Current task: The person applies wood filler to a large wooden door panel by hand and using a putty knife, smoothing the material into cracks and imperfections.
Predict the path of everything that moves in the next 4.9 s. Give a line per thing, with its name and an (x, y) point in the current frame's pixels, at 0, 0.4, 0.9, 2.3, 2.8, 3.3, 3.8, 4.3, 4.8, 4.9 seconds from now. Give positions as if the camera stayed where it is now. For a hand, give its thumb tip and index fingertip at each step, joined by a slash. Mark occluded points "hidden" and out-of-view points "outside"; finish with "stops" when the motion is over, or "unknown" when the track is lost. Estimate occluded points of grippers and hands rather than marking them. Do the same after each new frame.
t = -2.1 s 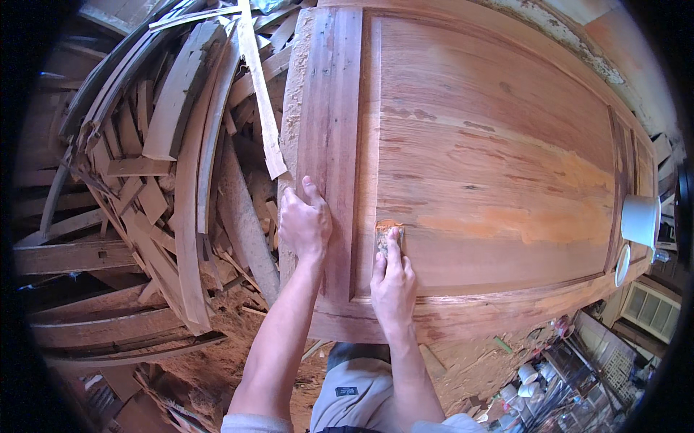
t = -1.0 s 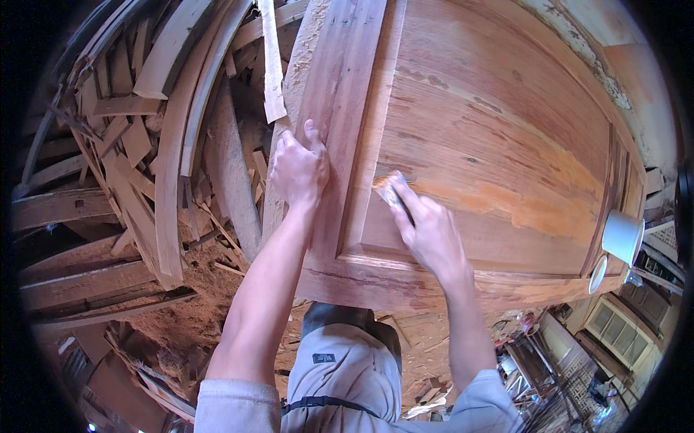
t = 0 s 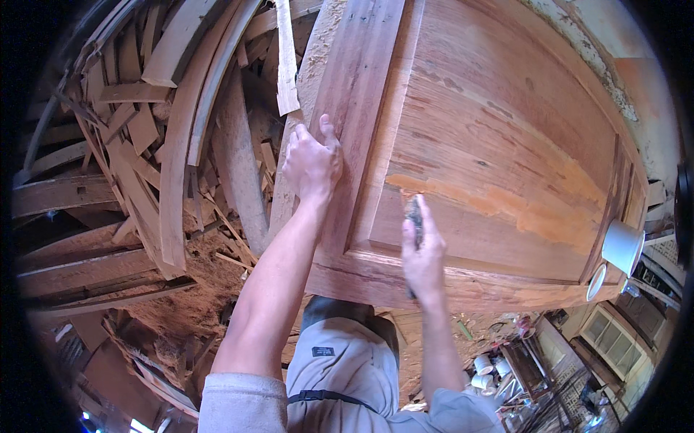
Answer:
putty knife: (414, 225) (394, 197) (396, 214) (453, 261) (426, 175) (421, 180) (434, 200) (442, 221) (482, 310) (483, 307)
left hand: (323, 117)/(301, 130) (324, 116)/(299, 130) (323, 117)/(299, 131) (327, 119)/(304, 134) (331, 115)/(311, 132) (332, 118)/(314, 135) (333, 116)/(316, 133) (329, 116)/(312, 133) (321, 115)/(301, 129) (314, 117)/(297, 127)
right hand: (404, 223)/(416, 200) (385, 202)/(401, 179) (390, 226)/(403, 200) (438, 219)/(436, 203) (419, 167)/(410, 159) (401, 169)/(407, 168) (397, 180)/(395, 167) (432, 216)/(435, 206) (484, 306)/(484, 299) (484, 303)/(482, 294)

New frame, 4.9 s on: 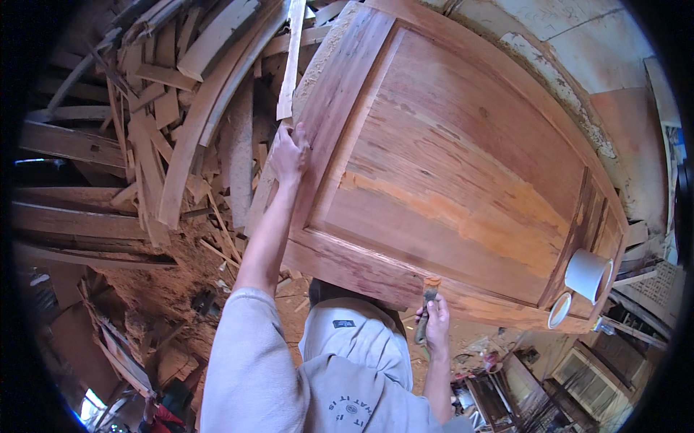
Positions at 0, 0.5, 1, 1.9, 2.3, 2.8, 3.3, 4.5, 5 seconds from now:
putty knife: (426, 307) (339, 223) (351, 188) (375, 231) (367, 205) (370, 207) (368, 184) (394, 200) (374, 188)
left hand: (301, 125)/(288, 131) (284, 169)/(270, 163) (287, 167)/(274, 160) (317, 192)/(314, 176) (344, 217)/(334, 193) (346, 218)/(343, 192) (334, 195)/(331, 170) (335, 191)/(335, 167) (337, 187)/(341, 161)
right hand: (427, 303)/(427, 296) (331, 231)/(345, 209) (341, 191)/(363, 177) (373, 237)/(384, 211) (371, 214)/(364, 190) (370, 215)/(370, 198) (381, 200)/(359, 178) (393, 193)/(386, 187) (372, 196)/(369, 173)

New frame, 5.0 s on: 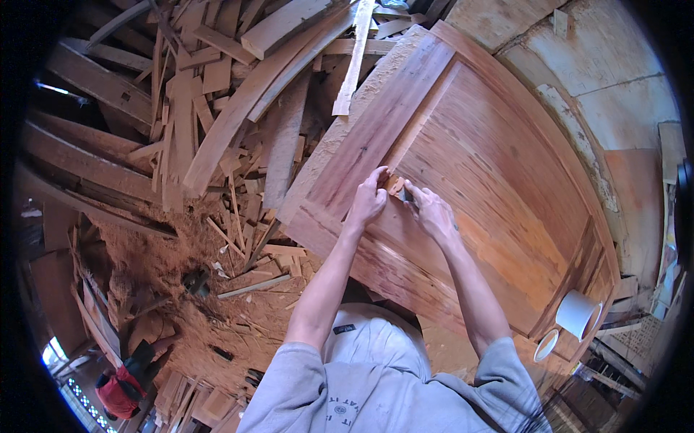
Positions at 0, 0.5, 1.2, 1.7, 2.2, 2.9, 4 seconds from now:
putty knife: (411, 197) (407, 193) (448, 271) (454, 320) (450, 367) (469, 347) (506, 353)
left hand: (377, 189)/(385, 167) (376, 191)/(385, 169) (369, 204)/(373, 183) (381, 186)/(387, 162) (443, 321)/(455, 312) (470, 356)/(472, 350) (381, 328)/(376, 323)
right hand: (408, 204)/(409, 183) (401, 198)/(401, 177) (441, 273)/(451, 263) (447, 319)/(450, 318) (460, 367)/(459, 362) (462, 348)/(480, 340) (509, 354)/(511, 351)

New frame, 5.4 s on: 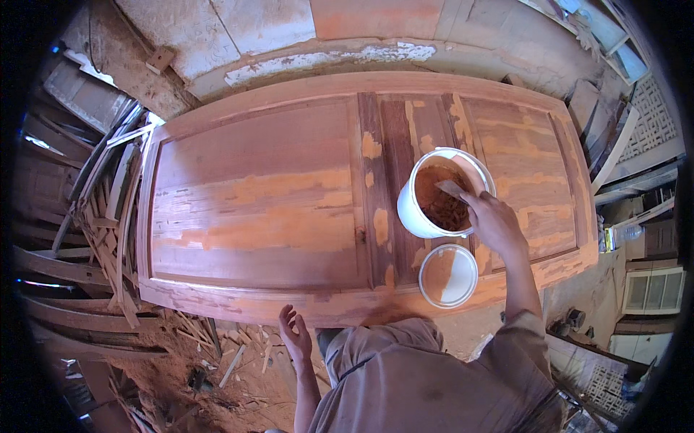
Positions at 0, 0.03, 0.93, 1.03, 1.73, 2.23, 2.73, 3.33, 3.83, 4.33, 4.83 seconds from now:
putty knife: (464, 196) (462, 192) (443, 174) (442, 175) (439, 185) (457, 183) (446, 186) (471, 199) (444, 188) (472, 207) (477, 209)
left hand: (298, 317)/(289, 306) (297, 316)/(289, 306) (288, 324)/(280, 316) (286, 325)/(278, 317) (288, 330)/(280, 323) (292, 327)/(284, 320) (292, 328)/(285, 321) (294, 320)/(288, 312) (293, 325)/(285, 318) (292, 319)/(285, 311) (297, 322)/(290, 314)
right hand: (475, 212)/(466, 195) (471, 206)/(463, 191) (453, 182)/(448, 180) (448, 186)/(447, 186) (451, 186)/(446, 186) (463, 185)/(458, 182) (457, 192)/(454, 193) (487, 206)/(485, 212) (454, 194)/(455, 194) (479, 222)/(480, 220) (470, 225)/(482, 214)

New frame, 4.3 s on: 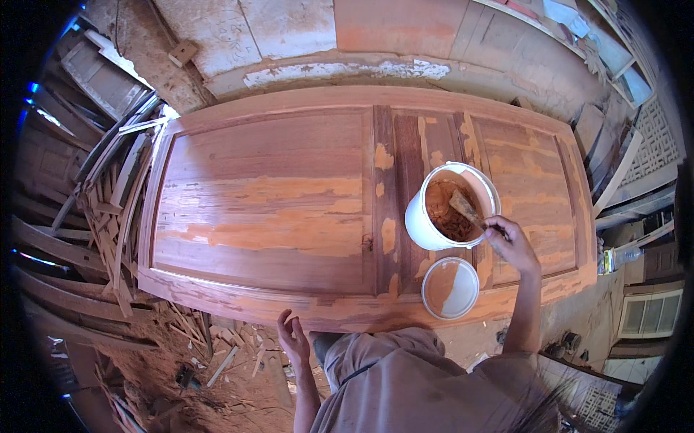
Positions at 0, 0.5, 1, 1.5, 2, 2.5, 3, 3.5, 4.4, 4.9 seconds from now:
putty knife: (477, 220) (482, 221) (482, 224) (470, 254) (311, 294) (229, 259) (222, 197) (227, 201) (239, 188) (234, 197)
left hand: (293, 322)/(286, 313) (298, 324)/(291, 316) (306, 335)/(296, 327) (253, 328)/(243, 320) (176, 243)/(174, 236) (146, 210)/(144, 213) (149, 210)/(148, 219) stops
right hand: (483, 234)/(484, 232) (475, 236)/(487, 226) (481, 230)/(482, 221) (484, 241)/(478, 228) (324, 288)/(314, 285) (231, 249)/(234, 247) (219, 208)/(225, 195) (223, 211)/(229, 200) (240, 191)/(243, 188) (230, 208)/(238, 197)

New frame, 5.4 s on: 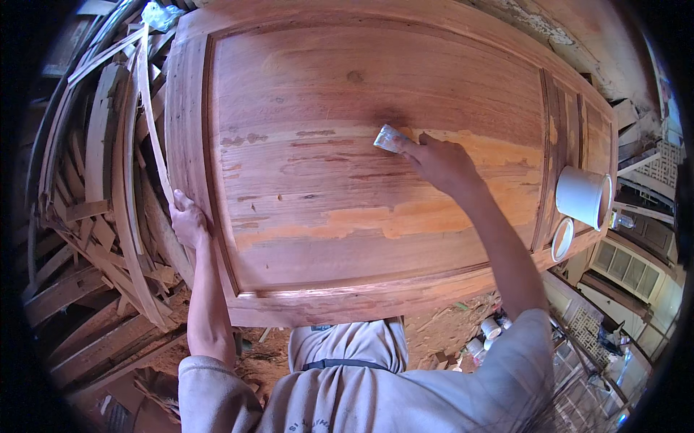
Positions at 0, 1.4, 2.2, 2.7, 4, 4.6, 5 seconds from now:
putty knife: (402, 146) (435, 155) (429, 164) (444, 145) (471, 157) (450, 148) (486, 168)
right hand: (414, 157)/(404, 144) (442, 170)/(439, 149) (431, 181)/(433, 161) (453, 157)/(448, 146) (470, 167)/(468, 156) (458, 164)/(451, 145) (490, 173)/(486, 156)

